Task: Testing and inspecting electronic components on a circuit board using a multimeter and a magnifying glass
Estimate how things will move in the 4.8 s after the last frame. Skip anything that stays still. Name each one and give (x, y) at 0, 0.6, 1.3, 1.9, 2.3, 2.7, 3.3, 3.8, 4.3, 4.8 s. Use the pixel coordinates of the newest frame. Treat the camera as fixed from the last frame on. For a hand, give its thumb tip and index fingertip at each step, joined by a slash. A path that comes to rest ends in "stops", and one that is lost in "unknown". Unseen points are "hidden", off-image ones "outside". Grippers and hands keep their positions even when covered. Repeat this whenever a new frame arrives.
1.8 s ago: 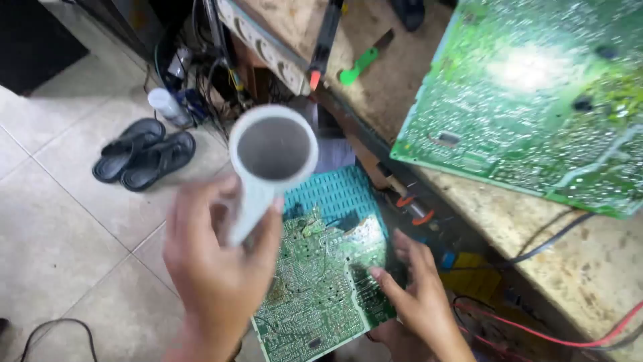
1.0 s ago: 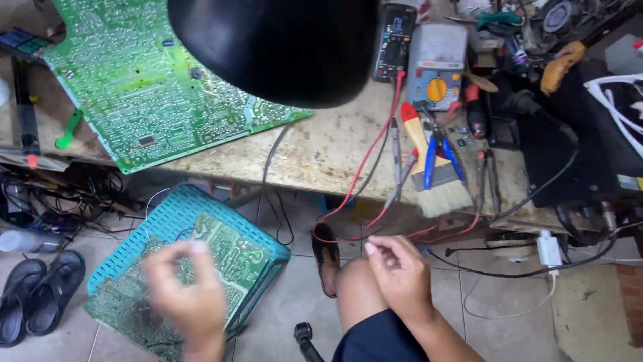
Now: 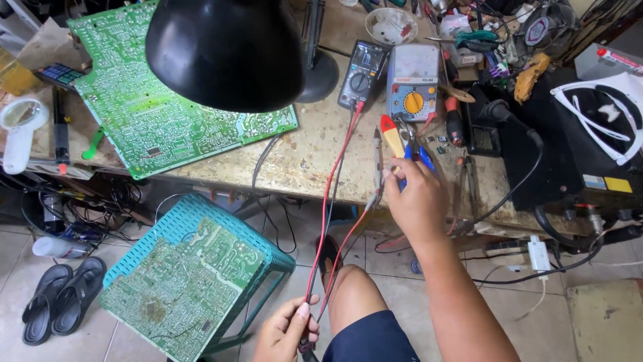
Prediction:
red multimeter probe: (378, 191) (370, 201) (398, 177) (211, 314) (154, 297) (154, 297) (173, 296) (174, 288) stops
black multimeter probe: (378, 159) (372, 156) (383, 161) (210, 268) (221, 266) (239, 254) (243, 252) (234, 254) stops
left hand: (305, 306)/(318, 297) (298, 345)/(309, 331) (352, 341)/(350, 319) (190, 292)/(184, 278) (162, 270)/(156, 263) (170, 272)/(171, 269) (180, 272)/(178, 267) (181, 268)/(177, 266) stops
right hand: (389, 173)/(391, 164) (376, 181)/(376, 162) (387, 180)/(391, 166) (216, 298)/(211, 286) (204, 270)/(209, 269) (214, 251)/(215, 243) (219, 251)/(221, 245) (210, 255)/(209, 252) stops

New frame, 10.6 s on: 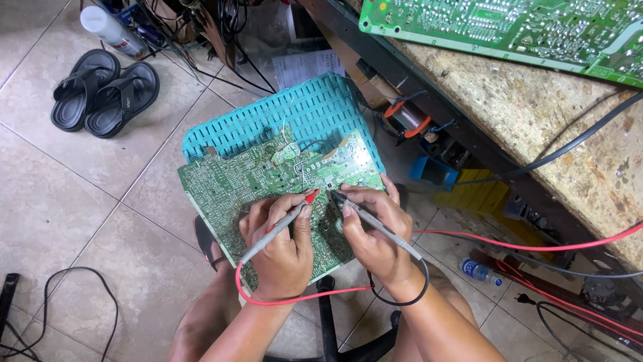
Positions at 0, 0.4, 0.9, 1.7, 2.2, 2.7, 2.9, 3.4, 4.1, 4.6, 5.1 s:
black multimeter probe: (376, 224) (374, 224) (374, 224) (374, 224) (376, 224) (373, 224) (372, 225) (373, 224) (379, 227) (365, 233) (365, 234)
right hand: (346, 207)/(350, 201) (345, 207)/(349, 201) (343, 209)/(345, 205) (345, 207)/(349, 200) (345, 208)/(349, 199) (345, 208)/(348, 204) (347, 209)/(347, 203) (346, 209)/(347, 203) (347, 211)/(350, 205) (336, 211)/(339, 205) (336, 211)/(337, 206)

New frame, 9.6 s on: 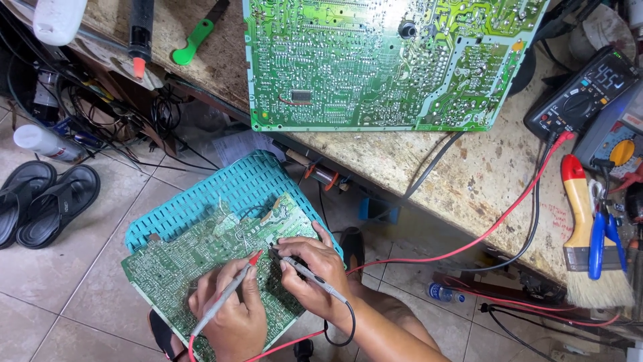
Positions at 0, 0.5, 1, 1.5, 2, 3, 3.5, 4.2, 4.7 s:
red multimeter probe: (227, 293) (228, 296) (370, 243) (486, 163) (478, 159) (490, 166) stops
black multimeter probe: (311, 276) (312, 284) (600, 255) (581, 168) (574, 169) (570, 169) (570, 166) (563, 166) (564, 166)
left hand: (251, 270)/(246, 263) (252, 272)/(247, 265) (405, 229)/(400, 215) (525, 170)/(503, 167) (514, 167)/(496, 165) (524, 171)/(508, 170) stops
right hand: (282, 264)/(281, 257) (282, 271)/(280, 262) (546, 220)/(548, 221) (556, 160)/(536, 165) (557, 160)/(537, 162) (552, 159)/(531, 161) (550, 157)/(529, 161) stops

